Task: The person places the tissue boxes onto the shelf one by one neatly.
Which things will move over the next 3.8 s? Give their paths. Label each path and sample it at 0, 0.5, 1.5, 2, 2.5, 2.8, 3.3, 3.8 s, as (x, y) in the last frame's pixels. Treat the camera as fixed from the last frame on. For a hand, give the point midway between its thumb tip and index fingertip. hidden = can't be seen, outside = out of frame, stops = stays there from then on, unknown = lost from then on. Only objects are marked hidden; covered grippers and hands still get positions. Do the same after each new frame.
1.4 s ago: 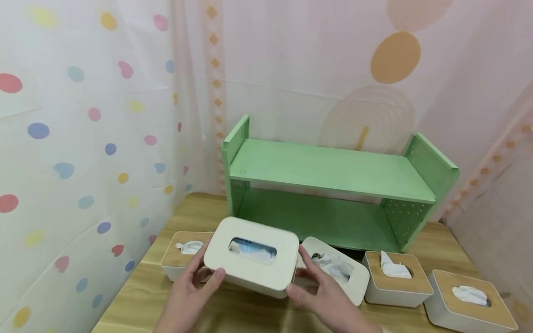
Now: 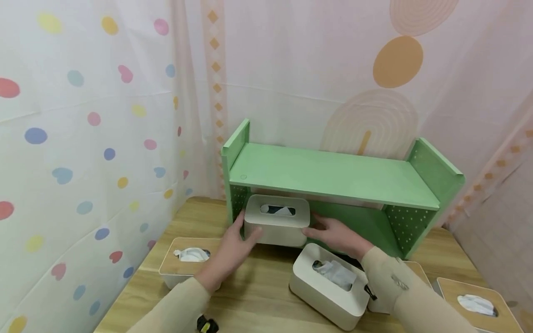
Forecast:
cream tissue box: (277, 220) (277, 220) (271, 212) stops
left hand: (242, 218) (243, 239) (237, 226) (235, 224) (243, 240) (264, 267) (278, 287) (278, 289)
right hand: (295, 220) (295, 235) (286, 232) (284, 230) (302, 251) (322, 272) (321, 278) (326, 278)

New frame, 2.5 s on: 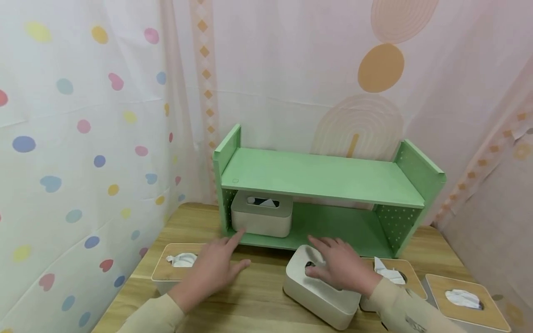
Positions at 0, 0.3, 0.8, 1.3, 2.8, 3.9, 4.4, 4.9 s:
cream tissue box: (321, 288) (321, 288) (319, 286) (313, 289) (313, 287) (312, 286) (310, 286) (307, 279)
left hand: (236, 243) (258, 269) (272, 289) (271, 291) (265, 276) (265, 276) (263, 278) (259, 273)
right hand: (295, 252) (314, 272) (314, 279) (319, 279) (333, 291) (332, 290) (331, 291) (329, 284)

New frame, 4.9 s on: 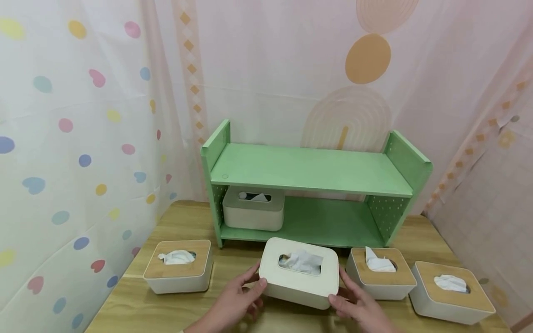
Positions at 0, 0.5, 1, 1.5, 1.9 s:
cream tissue box: (299, 272) (304, 250) (323, 222) (325, 215) (323, 215)
left hand: (252, 267) (256, 249) (276, 224) (284, 216) (284, 218)
right hand: (322, 276) (327, 253) (345, 223) (340, 209) (337, 210)

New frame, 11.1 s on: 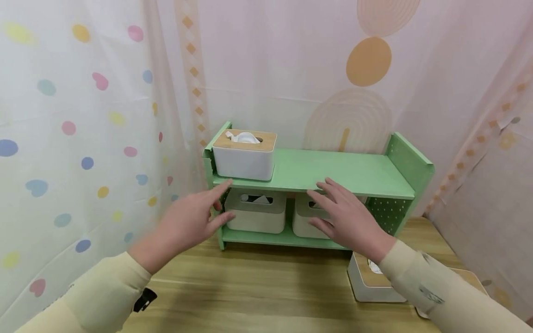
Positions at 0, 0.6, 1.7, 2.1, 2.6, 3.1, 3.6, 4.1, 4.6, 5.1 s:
white tissue box with wooden lid: (376, 278) (376, 278) (326, 276) (298, 275) stops

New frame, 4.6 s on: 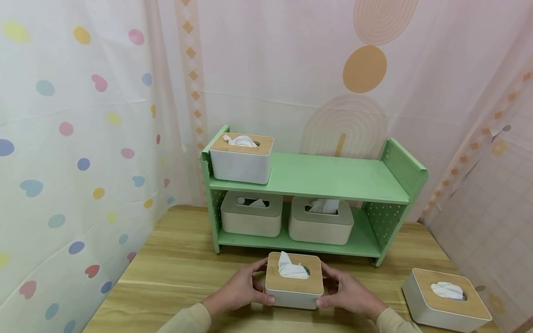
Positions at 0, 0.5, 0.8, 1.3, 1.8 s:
white tissue box with wooden lid: (293, 280) (292, 281) (293, 275) (292, 267) (295, 258)
left hand: (260, 277) (258, 278) (258, 271) (255, 263) (257, 249)
right hand: (303, 275) (303, 275) (303, 268) (305, 262) (309, 253)

